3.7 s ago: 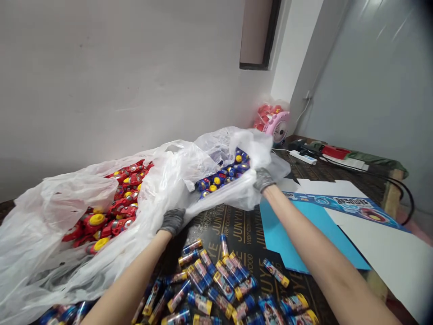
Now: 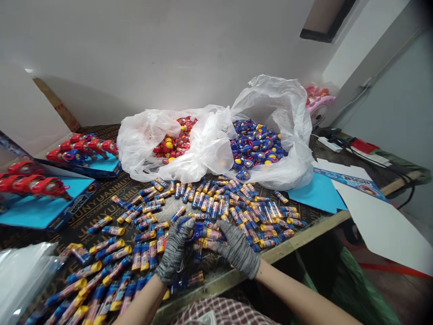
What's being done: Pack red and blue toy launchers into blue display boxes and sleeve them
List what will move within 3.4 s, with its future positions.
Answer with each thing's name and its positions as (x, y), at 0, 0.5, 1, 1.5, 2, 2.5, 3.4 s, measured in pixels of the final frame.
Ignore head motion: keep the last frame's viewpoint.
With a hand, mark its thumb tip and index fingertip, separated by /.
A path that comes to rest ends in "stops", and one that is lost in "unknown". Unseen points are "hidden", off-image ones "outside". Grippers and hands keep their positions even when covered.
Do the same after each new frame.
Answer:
blue toy launcher: (196, 232) (210, 203) hidden hidden hidden hidden hidden
blue toy launcher: hidden hidden hidden (248, 165) (247, 190) (243, 188) hidden
blue and yellow candy tube: (213, 235) (225, 214) hidden hidden hidden hidden hidden
blue and yellow candy tube: hidden hidden hidden (270, 191) (258, 198) (253, 195) hidden
left hand: (197, 226)/(197, 223) (186, 229)/(185, 207) (245, 175)/(245, 171) (255, 169)/(250, 166) (247, 178)/(245, 179) (240, 174)/(238, 175) (239, 170)/(238, 161)
right hand: (210, 238)/(211, 245) (222, 216)/(219, 217) (238, 203)/(236, 198) (269, 194)/(266, 189) (253, 197)/(252, 197) (253, 194)/(248, 196) (273, 193)/(273, 189)

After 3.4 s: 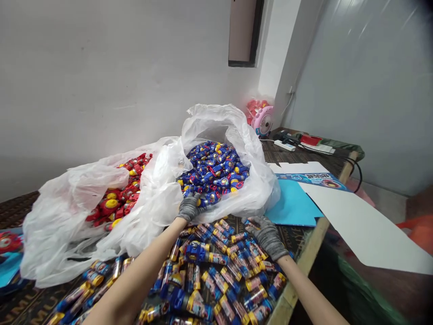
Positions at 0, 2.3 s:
left hand: (205, 209)/(201, 196) (182, 249)/(187, 250)
right hand: (247, 227)/(246, 222) (196, 277)/(196, 287)

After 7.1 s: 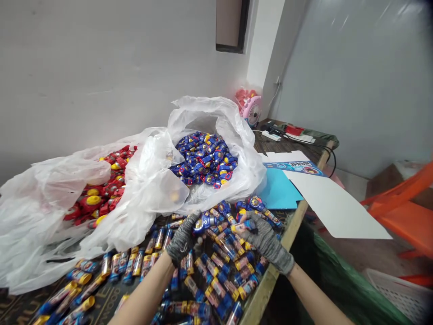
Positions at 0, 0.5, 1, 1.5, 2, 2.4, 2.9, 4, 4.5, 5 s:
blue toy launcher: hidden (204, 252) (202, 243) (222, 212) hidden hidden hidden hidden hidden hidden
blue toy launcher: hidden hidden hidden hidden (197, 184) (198, 217) (192, 240) (197, 225) (197, 225) hidden
blue toy launcher: hidden hidden hidden hidden hidden hidden hidden hidden (190, 181) (179, 259)
blue and yellow candy tube: (242, 227) (222, 252) (219, 246) hidden hidden hidden hidden hidden hidden hidden
blue and yellow candy tube: hidden hidden hidden hidden hidden (222, 220) (210, 244) (215, 234) (215, 234) hidden
right hand: (240, 229)/(239, 224) (217, 258)/(217, 249) (214, 248)/(213, 251) (233, 217)/(234, 208) (219, 222)/(217, 221) (216, 223)/(215, 213) (203, 245)/(207, 250) (247, 224)/(246, 226) (236, 236)/(238, 233) (221, 257)/(218, 249)

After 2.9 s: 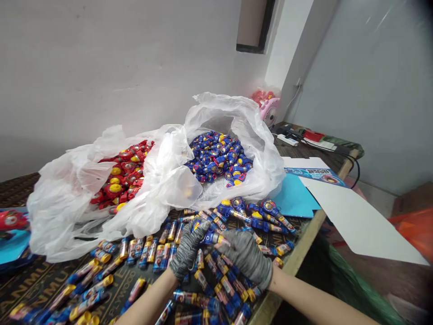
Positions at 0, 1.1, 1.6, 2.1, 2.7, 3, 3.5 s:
blue toy launcher: (206, 235) (209, 221) (209, 221) hidden hidden hidden hidden
blue toy launcher: hidden hidden (204, 178) (194, 251) outside outside outside
blue and yellow candy tube: (223, 241) (226, 233) (226, 233) hidden hidden hidden hidden
blue and yellow candy tube: hidden hidden hidden (234, 250) outside outside outside
right hand: (218, 240)/(221, 246) (260, 226)/(258, 228) (247, 237)/(249, 235) (234, 254)/(231, 247) outside outside outside

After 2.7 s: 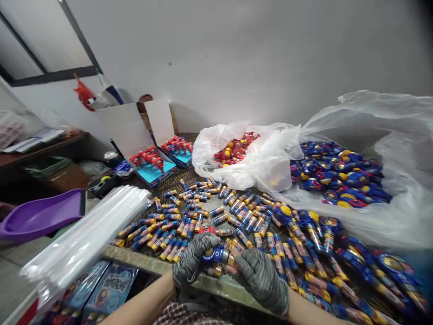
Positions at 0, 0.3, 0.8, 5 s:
blue display box with white lid: (152, 168) (152, 168) (152, 168) (204, 226)
blue toy launcher: (215, 255) (199, 267) (193, 248) hidden
blue and yellow candy tube: (234, 260) (219, 277) (211, 259) hidden
left hand: (217, 238)/(219, 244) (205, 257)/(202, 260) (192, 230)/(197, 230) (179, 198)/(178, 194)
right hand: (232, 265)/(230, 253) (214, 265)/(214, 285) (208, 253)/(209, 259) (276, 210)/(289, 202)

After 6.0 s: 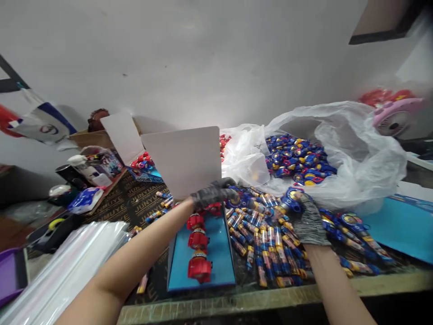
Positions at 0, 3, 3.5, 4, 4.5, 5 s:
blue toy launcher: (292, 200) (217, 218) stops
blue toy launcher: (231, 191) (180, 225) stops
blue toy launcher: hidden (132, 226) (173, 263) hidden hidden hidden
blue toy launcher: hidden (234, 235) (223, 238) stops
blue toy launcher: hidden hidden hidden hidden (398, 251) (323, 243)
left hand: (237, 196)/(239, 189) (137, 226)/(136, 223) (167, 270)/(172, 253) (262, 219)/(264, 210) (323, 227)/(329, 212) (271, 189)/(265, 185)
right hand: (288, 194)/(285, 192) (234, 242)/(232, 227) (219, 248)/(212, 233) (329, 233)/(329, 219) (388, 251)/(399, 241) (324, 245)/(322, 229)

